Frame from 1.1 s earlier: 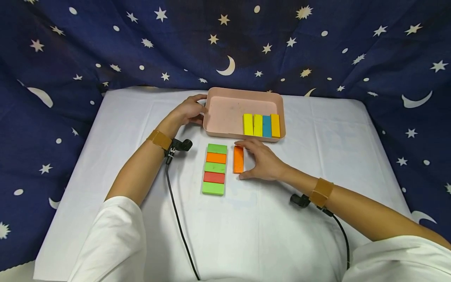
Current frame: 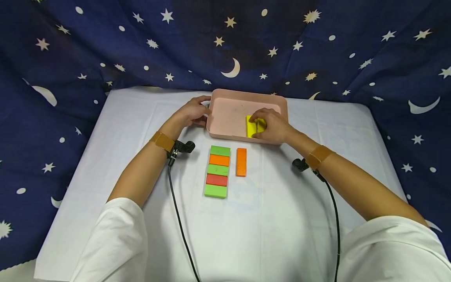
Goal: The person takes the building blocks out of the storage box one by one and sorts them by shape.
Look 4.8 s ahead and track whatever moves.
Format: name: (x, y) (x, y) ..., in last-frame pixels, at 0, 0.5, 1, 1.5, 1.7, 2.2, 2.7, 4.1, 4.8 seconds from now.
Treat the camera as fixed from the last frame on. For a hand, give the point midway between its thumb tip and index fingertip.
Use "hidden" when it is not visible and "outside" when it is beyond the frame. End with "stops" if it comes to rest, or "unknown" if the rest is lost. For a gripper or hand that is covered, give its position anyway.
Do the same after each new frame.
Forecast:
yellow block: (252, 126) (240, 123) (240, 120) (249, 118) (254, 125) (261, 160) (255, 162) (251, 162) (251, 162)
right hand: (259, 129) (248, 126) (244, 123) (251, 120) (256, 128) (263, 162) (257, 164) (270, 129) (267, 131)

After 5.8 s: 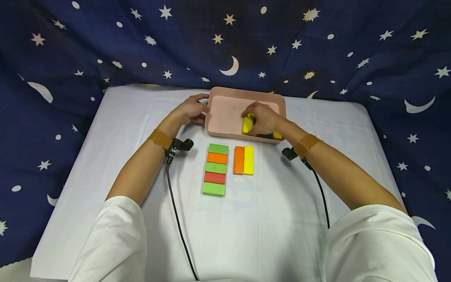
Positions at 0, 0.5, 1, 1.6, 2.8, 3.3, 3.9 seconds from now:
yellow block: (248, 124) (254, 119) (267, 146) (264, 163) (259, 161) stops
blue block: (268, 136) (268, 136) (268, 136) (268, 136) (268, 136) (268, 136) (273, 128)
right hand: (252, 126) (257, 122) (270, 150) (267, 165) (261, 161) (277, 130) (275, 128)

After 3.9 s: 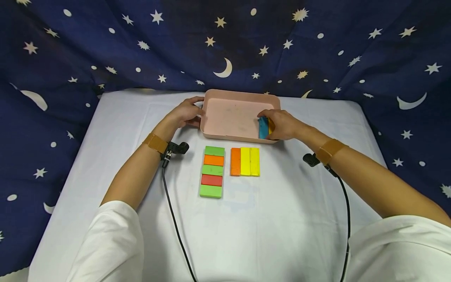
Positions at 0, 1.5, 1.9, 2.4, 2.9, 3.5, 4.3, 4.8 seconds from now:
blue block: (264, 128) (260, 123) (271, 141) (270, 158) (269, 161) (264, 162) stops
right hand: (269, 128) (264, 125) (275, 143) (274, 161) (273, 165) (266, 162) (274, 133) (275, 128)

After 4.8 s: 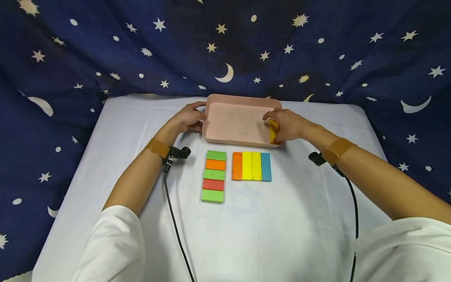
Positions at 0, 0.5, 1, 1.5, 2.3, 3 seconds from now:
golden yellow block: (273, 131) (272, 132) (265, 131) (261, 131) (289, 142) (287, 169)
right hand: (277, 131) (276, 134) (269, 134) (265, 134) (291, 145) (289, 170)

